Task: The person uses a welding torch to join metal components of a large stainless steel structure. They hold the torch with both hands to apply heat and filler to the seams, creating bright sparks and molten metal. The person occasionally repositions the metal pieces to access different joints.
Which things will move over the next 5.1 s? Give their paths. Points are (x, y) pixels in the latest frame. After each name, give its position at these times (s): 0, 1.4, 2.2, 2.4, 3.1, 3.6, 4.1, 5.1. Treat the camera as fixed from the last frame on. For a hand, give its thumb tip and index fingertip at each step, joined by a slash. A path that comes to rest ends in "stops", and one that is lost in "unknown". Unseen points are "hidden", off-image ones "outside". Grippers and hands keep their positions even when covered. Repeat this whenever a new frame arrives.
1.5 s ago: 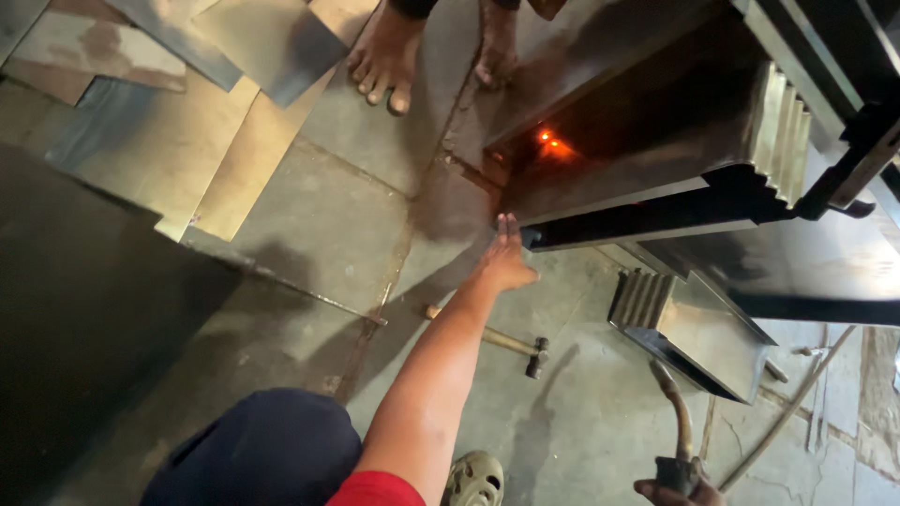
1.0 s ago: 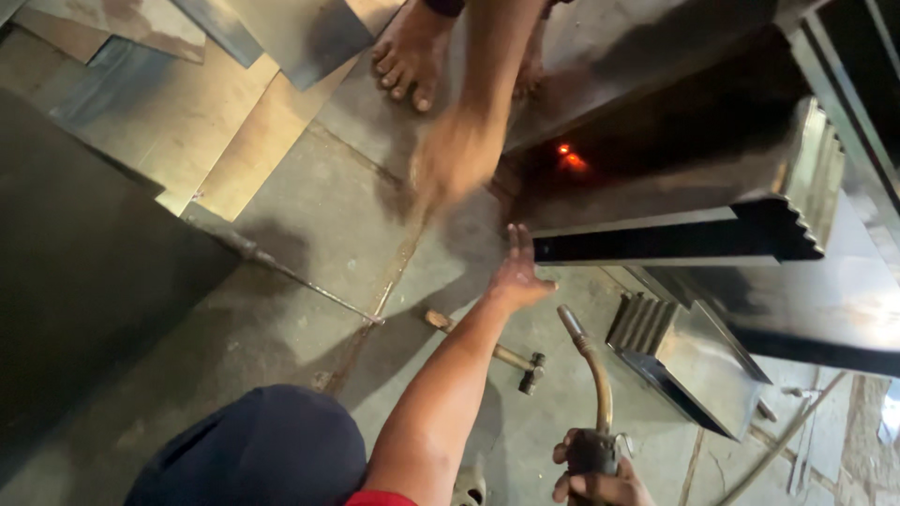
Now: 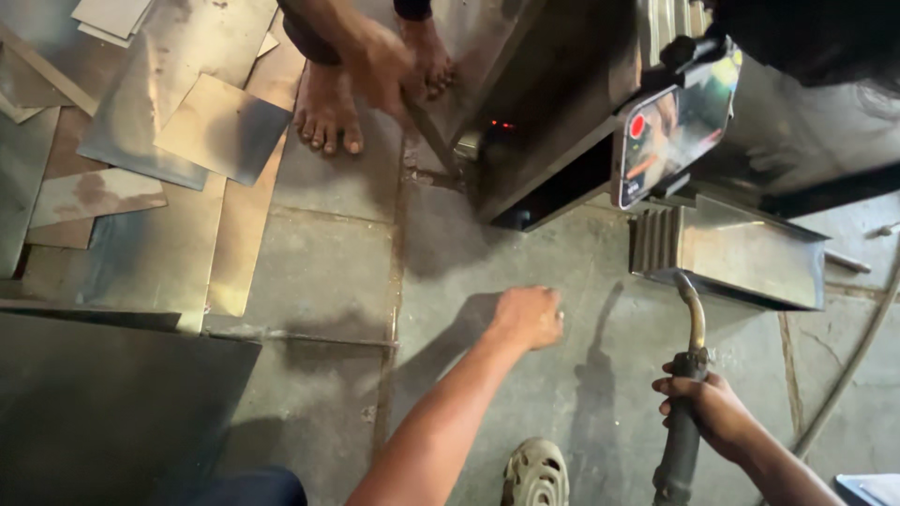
welding torch with curved brass neck: (690, 365) (545, 322) (488, 208) (496, 200) (501, 185) (514, 179) (507, 184) (652, 426)
left hand: (559, 317)/(549, 307) (451, 331)/(441, 326) (434, 347)/(424, 340) (437, 349)/(425, 341) (442, 351)/(426, 341) (443, 345)/(424, 330) (449, 343)/(419, 321) (412, 330)/(403, 336)
right hand: (666, 385)/(664, 369) (535, 355)/(532, 332) (492, 220)/(498, 206) (494, 210)/(502, 200) (490, 200)/(490, 174) (501, 188)/(517, 173) (502, 191)/(515, 173) (630, 446)/(640, 423)

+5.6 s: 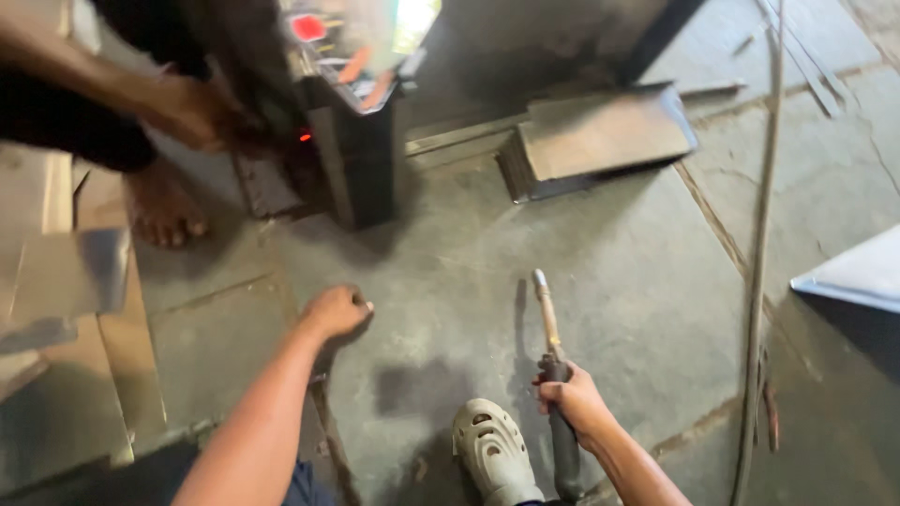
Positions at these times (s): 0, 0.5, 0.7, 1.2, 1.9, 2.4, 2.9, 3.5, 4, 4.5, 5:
welding torch with curved brass neck: (555, 370) (567, 367) (545, 315) (501, 266) (504, 254) (486, 265) (492, 284) (477, 236) (449, 175) stops
left hand: (369, 309)/(358, 306) (405, 397)/(398, 328) (409, 394)/(399, 329) (393, 389)/(399, 325) (381, 388)/(396, 332) (379, 397)/(396, 337) (496, 185)/(462, 153) (437, 284)/(442, 275) (432, 153)/(439, 156) (428, 155)/(435, 161) (429, 156)/(436, 166)
right hand: (541, 393)/(539, 372) (552, 387)/(552, 373) (534, 337)/(533, 317) (495, 285)/(490, 273) (496, 269)/(486, 255) (476, 283)/(474, 270) (482, 302)/(485, 289) (477, 251)/(479, 236) (470, 173)/(465, 152) (465, 175)/(459, 149) (465, 178)/(463, 161)

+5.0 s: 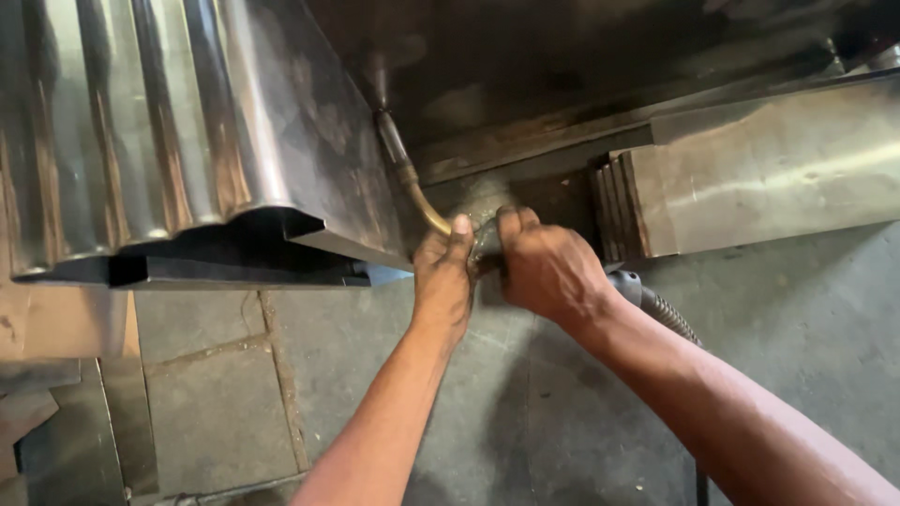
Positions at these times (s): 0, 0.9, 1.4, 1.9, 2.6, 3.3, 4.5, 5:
left hand: (460, 217)/(473, 227) (465, 224)/(474, 243) (449, 220)/(458, 229) (461, 217)/(474, 227) (460, 219)/(471, 237) (460, 216)/(471, 232) (469, 232)/(472, 247) (468, 223)/(476, 235)
right hand: (517, 255)/(517, 227) (505, 274)/(508, 221) (498, 263)/(497, 219) (506, 260)/(504, 206) (504, 263)/(502, 209) (502, 261)/(499, 206) (498, 278)/(497, 235) (507, 273)/(500, 211)

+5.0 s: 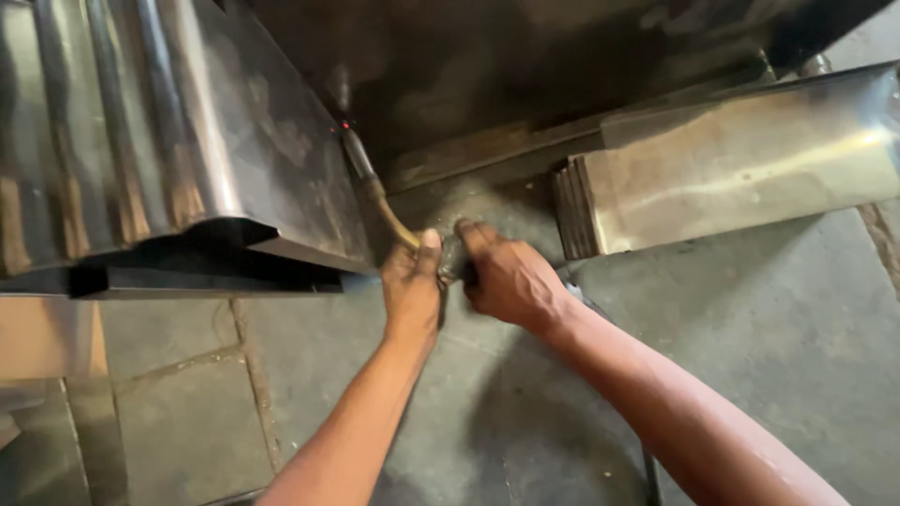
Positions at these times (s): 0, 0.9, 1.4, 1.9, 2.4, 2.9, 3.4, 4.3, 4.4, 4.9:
welding torch with curved brass neck: (451, 260) (446, 255) (448, 262) (448, 255) (448, 262) (448, 257) (448, 254) (567, 382) (579, 388) (611, 399)
left hand: (433, 236)/(441, 247) (426, 232)/(434, 250) (427, 234)/(430, 250) (424, 228)/(429, 245) (427, 236)/(432, 254) (428, 231)/(429, 247) (426, 228)/(430, 243) (563, 321)/(533, 333) (583, 238)/(552, 226) (817, 360)/(778, 347)
right hand: (473, 282)/(463, 224) (466, 279)/(466, 219) (464, 288)/(464, 222) (461, 278)/(463, 221) (465, 281)/(457, 227) (461, 282)/(460, 218) (464, 278)/(460, 219) (547, 409)/(556, 360) (556, 419)/(568, 372) (593, 438)/(586, 387)

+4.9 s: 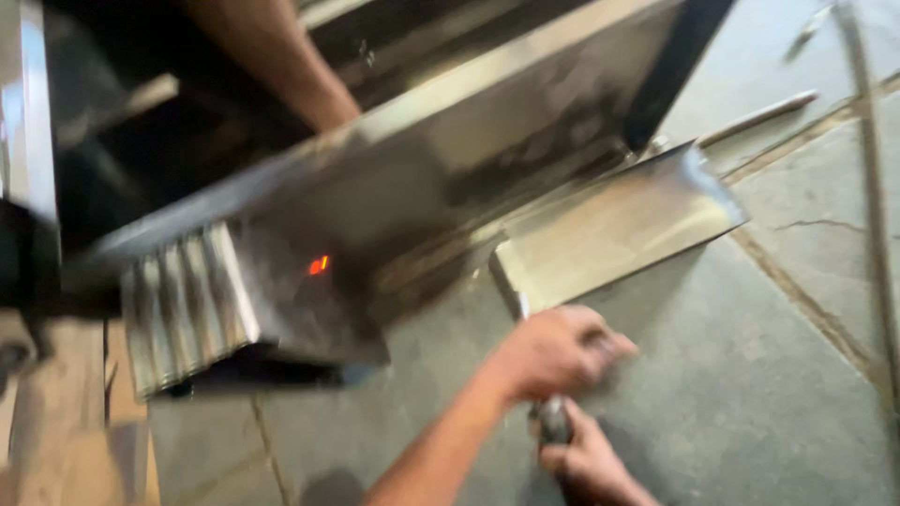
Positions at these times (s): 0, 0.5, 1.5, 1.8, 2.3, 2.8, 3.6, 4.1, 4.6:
welding torch with curved brass neck: (553, 420) (514, 374) (407, 345) stops
left hand: (620, 349)/(613, 348) (467, 338)/(484, 347) (393, 327)/(405, 322) stops
right hand: (543, 455)/(534, 414) (504, 404)/(503, 380) (419, 366)/(416, 327) (418, 365)/(418, 325) (418, 364)/(422, 326) (415, 368)/(419, 334) (417, 364)/(416, 323) stops

